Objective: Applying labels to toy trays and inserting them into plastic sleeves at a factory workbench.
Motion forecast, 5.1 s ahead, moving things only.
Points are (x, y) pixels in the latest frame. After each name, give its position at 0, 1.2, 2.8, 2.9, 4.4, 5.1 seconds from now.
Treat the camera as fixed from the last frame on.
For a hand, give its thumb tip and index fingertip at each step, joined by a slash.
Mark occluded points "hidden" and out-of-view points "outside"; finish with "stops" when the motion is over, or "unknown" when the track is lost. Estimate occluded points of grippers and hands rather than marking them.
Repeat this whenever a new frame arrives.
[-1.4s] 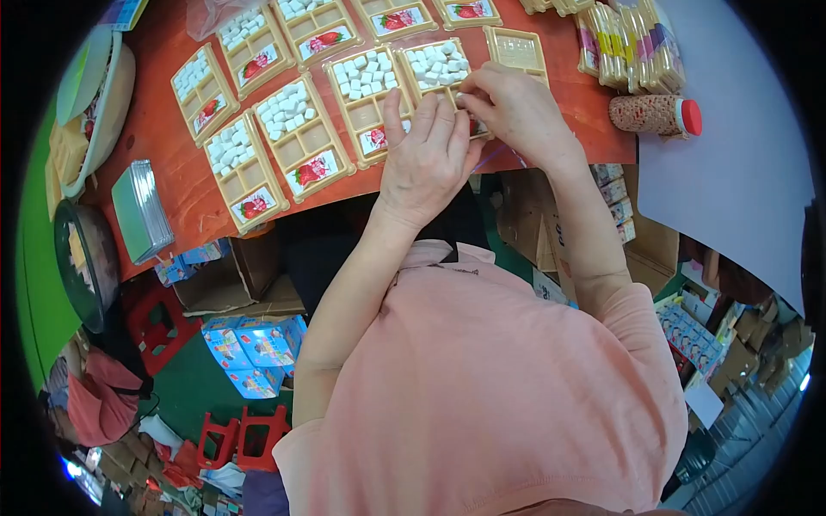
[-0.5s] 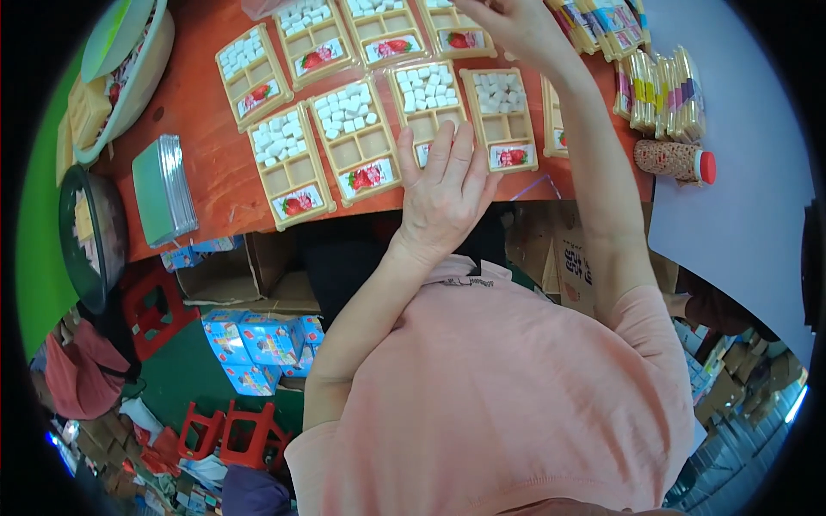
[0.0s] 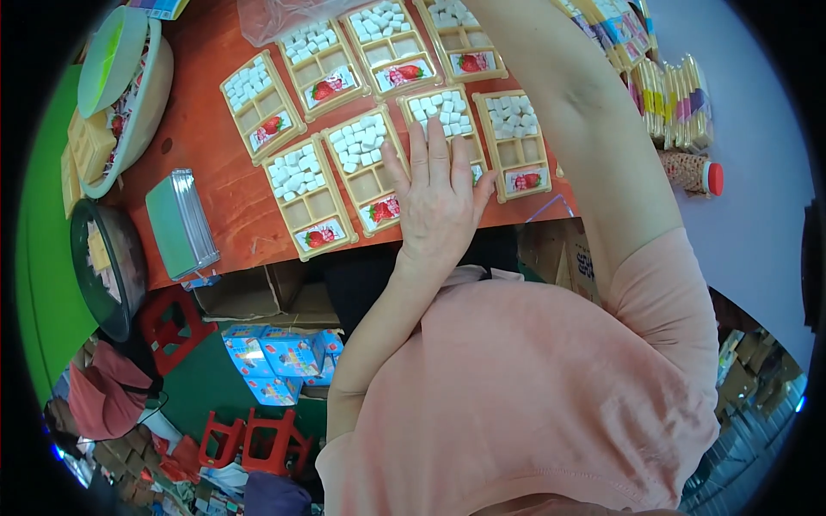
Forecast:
left hand: (487, 177)/(459, 142) (500, 109)/(494, 101) (417, 123)/(413, 109) (422, 124)/(418, 107) (529, 214)/(530, 181) (531, 209)/(531, 182)
right hand: outside (577, 104)/(571, 95) (583, 108)/(583, 100) (583, 108)/(584, 99) outside outside

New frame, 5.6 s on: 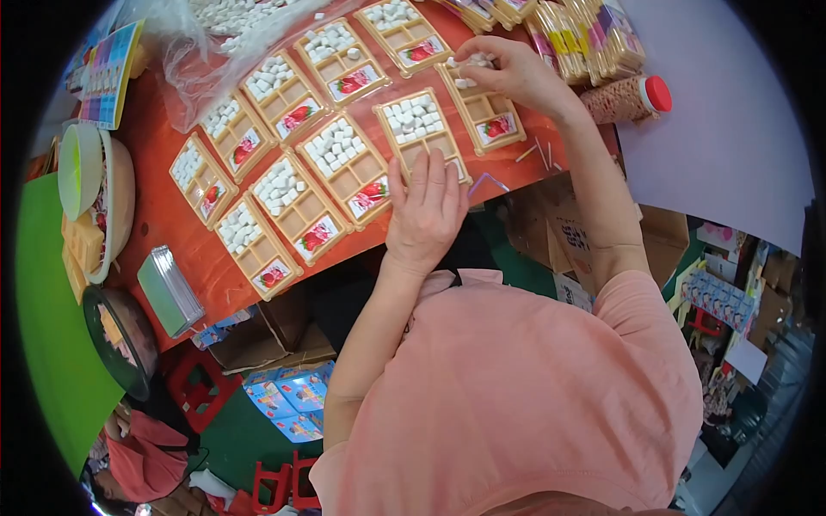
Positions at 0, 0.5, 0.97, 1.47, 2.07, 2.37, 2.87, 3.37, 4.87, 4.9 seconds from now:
handful of white candy pieces: (470, 70) (472, 86) (473, 93) stops
right hand: (462, 72)/(457, 58) (484, 83)/(482, 69) (467, 51)/(468, 44) (482, 81)/(478, 71) (485, 96)/(477, 88) (492, 94)/(486, 85) (473, 56)/(473, 47) (455, 89)/(461, 81) (500, 86)/(500, 80) (508, 82)/(507, 77)

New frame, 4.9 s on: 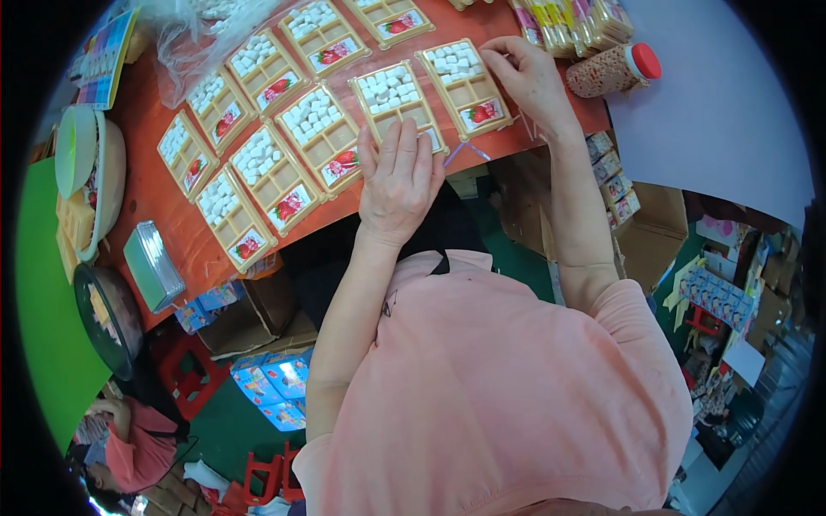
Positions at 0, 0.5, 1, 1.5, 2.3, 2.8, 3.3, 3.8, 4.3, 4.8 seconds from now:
left hand: (437, 158)/(423, 137) (437, 160)/(424, 139) (395, 213)/(389, 195) (302, 284)/(291, 276) (292, 282)/(280, 275) (258, 265)/(245, 260) (247, 266)/(235, 262) (239, 284)/(229, 280) (241, 284)/(229, 280) (241, 290)/(231, 286)
right hand: (487, 54)/(487, 49) (507, 52)/(512, 49) (412, 13)/(417, 6) (292, 12)/(298, 5) (314, 12)/(309, 9) (248, 61)/(257, 44) (234, 31)/(245, 19) (240, 18)/(251, 2) (213, 17)/(214, 12) (193, 56)/(202, 50)

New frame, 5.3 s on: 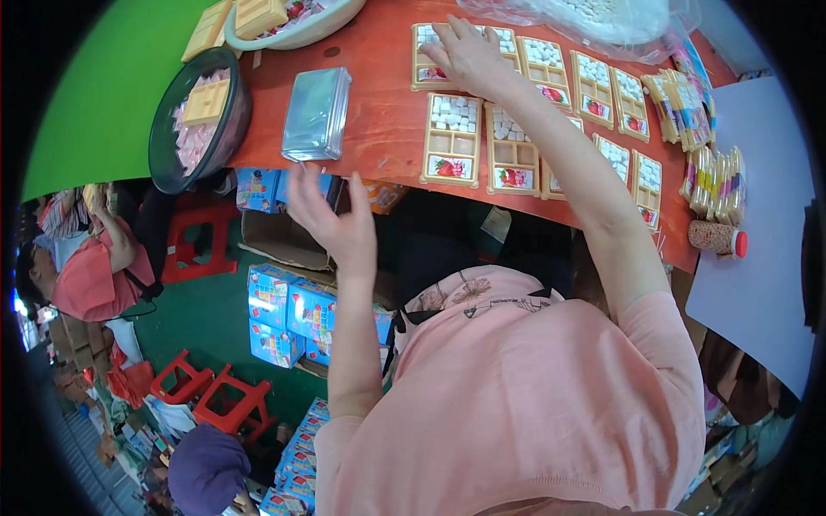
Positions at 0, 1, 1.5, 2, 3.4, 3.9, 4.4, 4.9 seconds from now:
stack of clear plastic sleeves: (316, 115) (319, 121) (332, 105) (332, 113) (530, 199) (605, 219) (610, 231) (601, 235)
left hand: (363, 175)/(330, 159) (317, 143)/(329, 141) (342, 138)/(340, 124) (343, 145)/(325, 132) (533, 201)/(546, 200) (621, 226)/(611, 208) (620, 232)/(620, 243) (610, 229)/(610, 243)
right hand: (429, 51)/(436, 29) (339, 127)/(335, 134) (352, 121)/(355, 136) (339, 120)/(344, 120) (537, 241)/(531, 244) (629, 249)/(624, 253) (605, 256)/(596, 258) (601, 259)/(586, 261)

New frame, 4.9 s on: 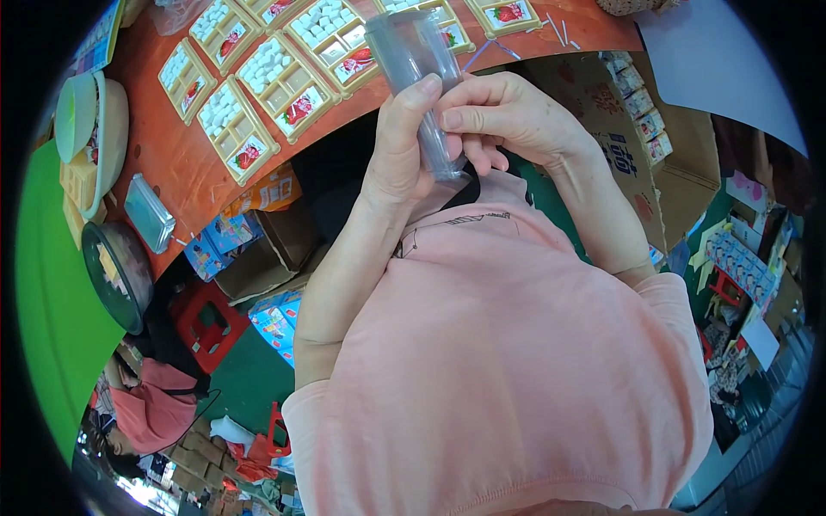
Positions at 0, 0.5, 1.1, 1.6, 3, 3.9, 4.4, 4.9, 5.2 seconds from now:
beige toy tray with white pieces: (503, 13) (503, 13) outside outside outside stops
stack of clear plastic sleeves: (417, 88) (448, 65) outside outside (387, 51) (387, 47) (396, 52) (401, 62) (407, 68)
clear plastic sleeve: hidden (503, 51) outside outside outside stops
clear plastic sleeve: hidden hidden hidden hidden hidden (423, 19) (434, 19) (443, 22) (442, 30)
left hand: (420, 71)/(468, 80) (487, 54)/(457, 38) outside outside (409, 29)/(416, 27) (415, 21)/(407, 21) (417, 24)/(410, 25) (426, 35)/(414, 41) (433, 49)/(406, 44)
right hand: (447, 114)/(436, 127) (530, 49)/(528, 55) outside outside (428, 61)/(425, 68) (464, 14)/(468, 19) (473, 18)/(487, 12) (476, 29)/(484, 14) (469, 47)/(478, 31)

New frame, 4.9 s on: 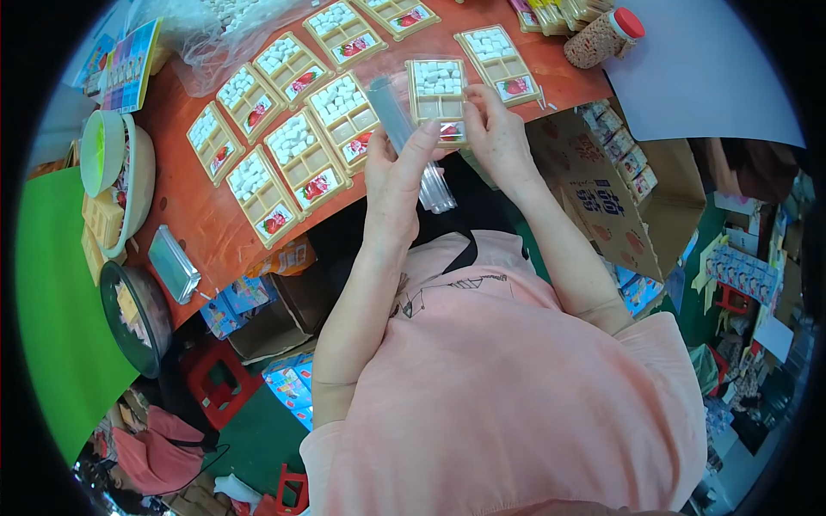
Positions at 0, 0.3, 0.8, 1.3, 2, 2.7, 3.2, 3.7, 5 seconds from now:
beige toy tray with white pieces: (438, 102) (437, 108) (428, 100) (436, 83) (451, 78) stops
stack of clear plastic sleeves: (407, 142) (411, 147) (414, 154) (382, 167) (340, 179) (330, 189) (303, 181) (295, 189) (316, 192)
clear plastic sleeve: (438, 102) (437, 108) (428, 100) (436, 83) (451, 78) stops
left hand: (426, 119)/(415, 121) (432, 130)/(408, 124) (434, 136)/(404, 129) (399, 145)/(387, 142) (325, 162)/(365, 143) (329, 172)/(338, 157) (299, 156)/(305, 151) (292, 164)/(298, 158) (317, 167)/(316, 158)
right hand: (465, 104)/(471, 89) (460, 121)/(467, 105) (412, 112)/(422, 82) (427, 86)/(423, 57) (366, 207)/(366, 200) (356, 198)/(362, 208) (386, 109)/(397, 122) (378, 100)/(389, 115) (340, 126)/(341, 82)

